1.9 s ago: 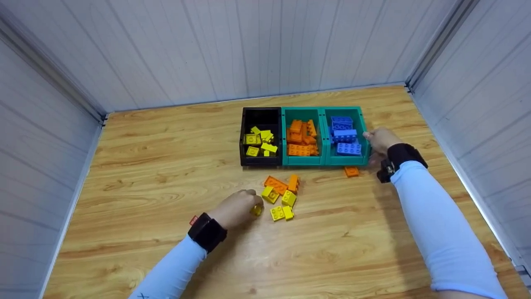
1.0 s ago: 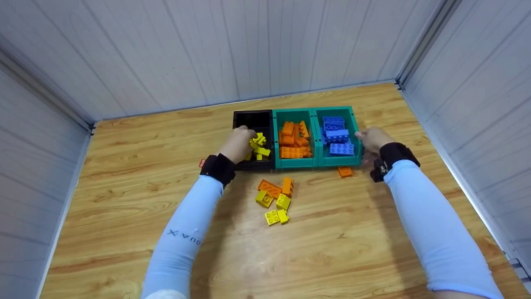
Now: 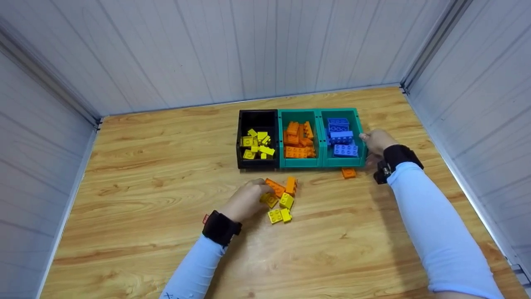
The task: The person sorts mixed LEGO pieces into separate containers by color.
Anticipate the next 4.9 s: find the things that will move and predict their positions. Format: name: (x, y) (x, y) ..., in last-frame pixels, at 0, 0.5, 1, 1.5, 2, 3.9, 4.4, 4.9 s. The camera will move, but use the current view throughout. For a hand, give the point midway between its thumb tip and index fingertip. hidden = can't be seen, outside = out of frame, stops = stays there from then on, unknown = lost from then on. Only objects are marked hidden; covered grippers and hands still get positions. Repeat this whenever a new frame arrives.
tall yellow brick: (269, 199) (273, 200) (270, 187) (252, 138) stops
square yellow brick: (286, 201) (286, 201) (286, 201) (286, 201) (286, 201) (284, 199) (284, 198) (273, 170)
left hand: (269, 199) (271, 200) (266, 187) (250, 138) (244, 126) unknown
right hand: (361, 133) (360, 133) (360, 132) (360, 132) (360, 133) (279, 202) (278, 200) (265, 172)

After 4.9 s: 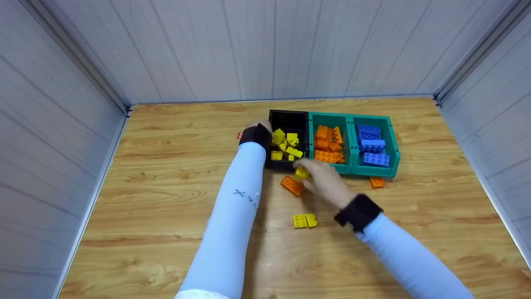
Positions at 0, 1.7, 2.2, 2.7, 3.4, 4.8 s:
small yellow brick: (311, 220) (309, 224) (306, 226) (301, 176) hidden hidden
right hand: (294, 174) (301, 224) (299, 225) (293, 178) (282, 154) (297, 225)

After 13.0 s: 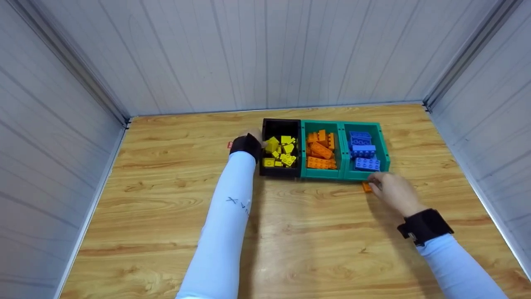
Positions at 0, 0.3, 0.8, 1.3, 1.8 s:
small flat orange brick: (368, 187) (369, 188) (366, 189) (360, 204) (342, 183)
right hand: (367, 181) (366, 186) (362, 194) (359, 209) (335, 181)

